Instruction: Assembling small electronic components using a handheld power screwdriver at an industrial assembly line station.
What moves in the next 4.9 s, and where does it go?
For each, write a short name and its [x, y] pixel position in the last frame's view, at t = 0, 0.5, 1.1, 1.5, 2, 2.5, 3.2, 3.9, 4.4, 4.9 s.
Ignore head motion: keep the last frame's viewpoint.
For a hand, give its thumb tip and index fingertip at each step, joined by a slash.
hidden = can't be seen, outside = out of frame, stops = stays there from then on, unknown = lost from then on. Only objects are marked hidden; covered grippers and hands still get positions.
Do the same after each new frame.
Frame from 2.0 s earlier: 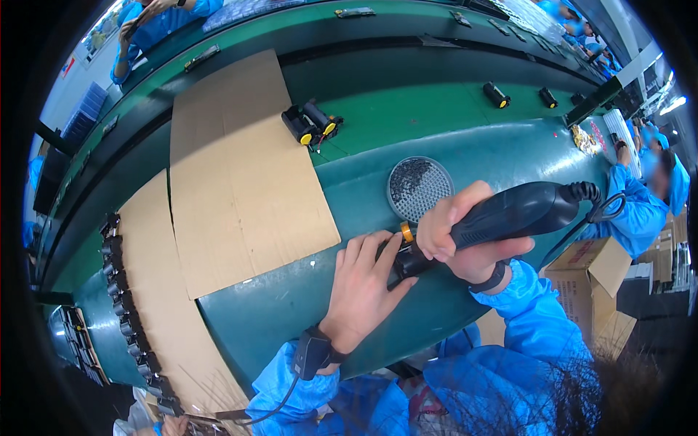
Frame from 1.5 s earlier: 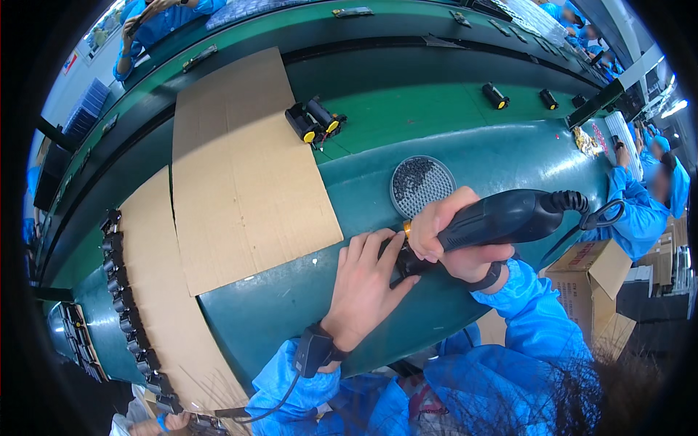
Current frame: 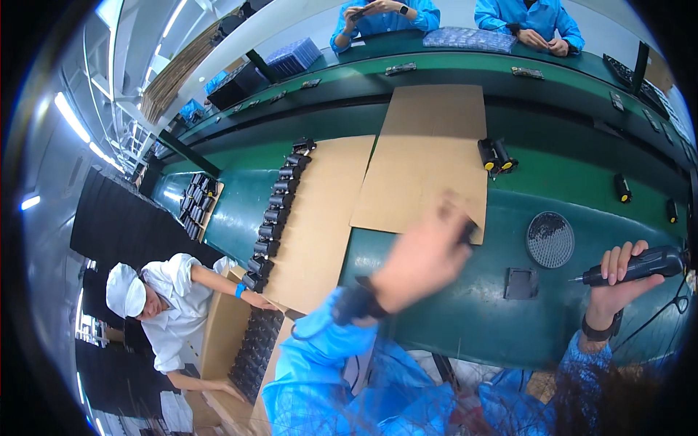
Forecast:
black electric screwdriver: [641, 265] [639, 266] [627, 253] [629, 252] [629, 256] [632, 252] [632, 252] [627, 252] [629, 263] [637, 272]
black component with yellow cap: [466, 231] [323, 152] [318, 156] stops
brown cardboard sheet: [316, 218] [316, 218] [316, 218] [308, 227] [302, 227] [302, 221] [298, 230] [312, 231] stops
left hand: [461, 253]/[469, 209] [332, 161]/[320, 147] [360, 196]/[349, 179] [357, 198]/[354, 182] [354, 211]/[349, 190] [346, 229]/[345, 198] [336, 239]/[341, 208] [452, 209]/[446, 188] [549, 323]/[556, 309] unknown
right hand: [659, 277]/[635, 254] [656, 272]/[632, 255] [647, 259]/[625, 240] [645, 255]/[623, 238] [649, 256]/[625, 241] [652, 250]/[628, 238] [652, 253]/[630, 238] [648, 248]/[624, 236] [656, 266]/[627, 246] [680, 283]/[681, 261]

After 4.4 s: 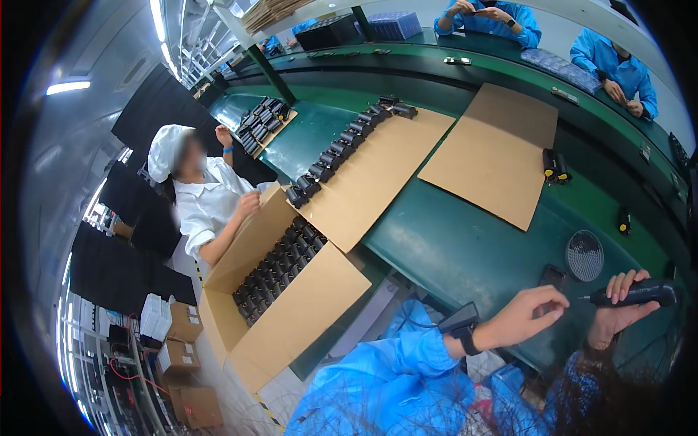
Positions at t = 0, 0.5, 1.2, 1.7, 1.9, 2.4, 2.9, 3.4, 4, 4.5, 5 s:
black electric screwdriver: [635, 293] [639, 305] [643, 321] [644, 316] [645, 318] [648, 317] [647, 316] [645, 318] [651, 312] [656, 315] [657, 316]
pair of black components with yellow caps: [555, 165] [555, 165] [555, 165] [555, 165] [555, 165] [555, 165] [555, 165] [555, 165] [570, 176] [557, 154] [521, 136]
left hand: [557, 316]/[566, 305] [666, 333]/[676, 318] [387, 223]/[398, 185] [396, 190]/[396, 161] [401, 116]/[401, 100] [406, 120]/[397, 112] [411, 117]/[404, 111] [409, 121]/[405, 117] [559, 179]/[580, 165] [554, 166]/[561, 154] [521, 144]/[525, 122]
right hand: [656, 305]/[637, 278] [672, 325]/[678, 299] [654, 337]/[636, 310] [654, 329]/[636, 305] [656, 330]/[638, 307] [654, 327]/[637, 310] [654, 324]/[637, 309] [654, 328]/[635, 310] [657, 335]/[640, 294] [662, 337]/[646, 298] [662, 337]/[645, 298]

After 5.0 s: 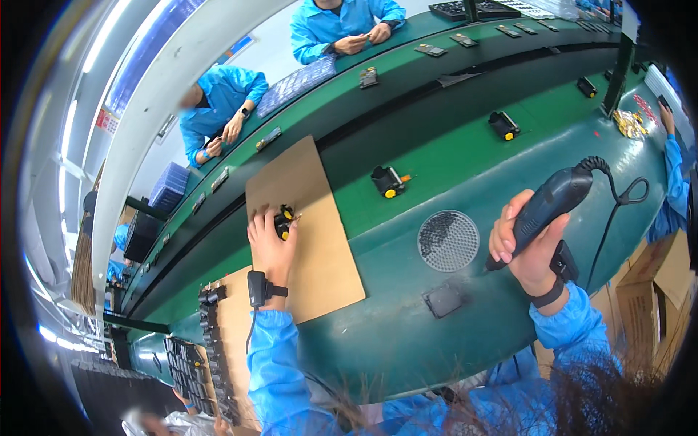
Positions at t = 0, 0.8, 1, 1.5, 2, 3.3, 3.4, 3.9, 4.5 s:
black electric screwdriver: [545, 209] [550, 205] [544, 212] [525, 207] [486, 205] [507, 253] [505, 255] [509, 252] [509, 266]
black component with yellow cap: [387, 181] [424, 274] [451, 296] [448, 295] [443, 294] stops
left hand: [292, 224]/[276, 207] [416, 286]/[408, 246] [453, 314]/[447, 280] [446, 317]/[444, 281] stops
right hand: [577, 217]/[512, 212] [579, 214]/[513, 210] [580, 222]/[510, 217] [569, 230]/[482, 197] [511, 221]/[450, 212] [554, 282]/[469, 255] [550, 284]/[467, 256] [552, 283]/[468, 255] [552, 299]/[468, 268]

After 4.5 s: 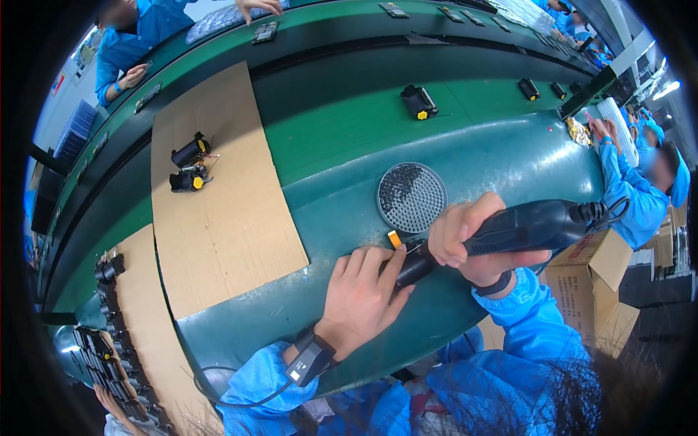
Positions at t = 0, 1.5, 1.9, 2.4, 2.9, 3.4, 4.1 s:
black electric screwdriver: [517, 230] [481, 167] [477, 175] [511, 231] [489, 238] [474, 255] [546, 189]
black component with yellow cap: [414, 265] [411, 265] [409, 266] [405, 269] [401, 270] [397, 277] [318, 282]
left hand: [406, 289]/[402, 251] [404, 290]/[401, 250] [403, 291]/[401, 249] [403, 292]/[396, 249] [402, 291]/[395, 251] [404, 292]/[395, 259] [328, 296]/[306, 257]
right hand: [557, 266]/[468, 229] [524, 189]/[445, 163] [511, 202]/[435, 172] [559, 261]/[462, 232] [535, 276]/[437, 241] [512, 301]/[417, 263] [588, 193]/[537, 172]

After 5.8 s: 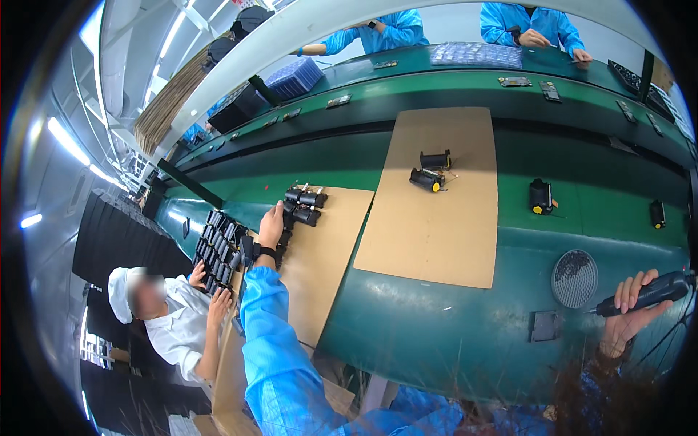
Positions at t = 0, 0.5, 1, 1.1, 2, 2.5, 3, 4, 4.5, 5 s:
black electric screwdriver: [648, 293] [646, 295] [643, 290] [644, 291] [648, 292] [656, 293] [655, 300] [633, 268] [645, 279] [628, 306]
black component with yellow cap: [540, 196] [540, 196] [540, 196] [540, 196] [529, 197] [577, 301] [567, 327] [559, 324] stops
left hand: [279, 202]/[280, 209] [317, 203]/[300, 185] [466, 208]/[479, 180] [492, 208]/[515, 182] [509, 208]/[505, 180] [535, 320]/[546, 279] [535, 345]/[549, 311] stops
right hand: [667, 298]/[645, 283] [669, 298]/[646, 284] [655, 298]/[645, 263] [650, 293]/[643, 263] [647, 280]/[641, 268] [648, 282]/[643, 271] [654, 306]/[637, 279] [645, 289]/[611, 258] [664, 309]/[630, 266] [643, 341]/[603, 298]

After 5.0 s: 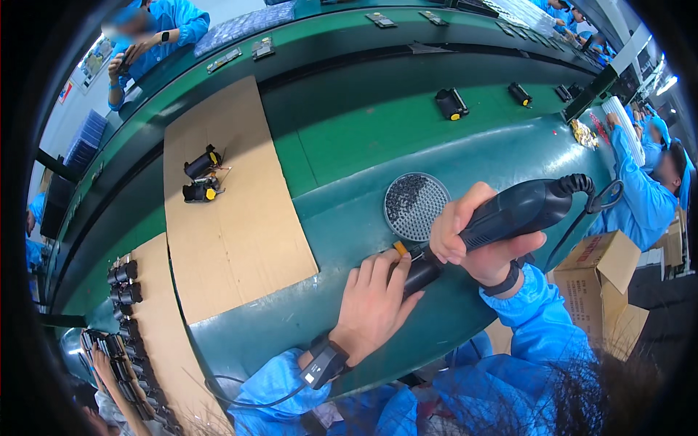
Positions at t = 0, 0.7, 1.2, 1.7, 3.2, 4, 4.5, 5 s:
black electric screwdriver: [507, 216] [494, 228] [522, 186] hidden [498, 176] [493, 205] [488, 228] [470, 239]
right hand: [557, 247]/[462, 221] [531, 263]/[443, 236] [569, 212]/[492, 180] unknown

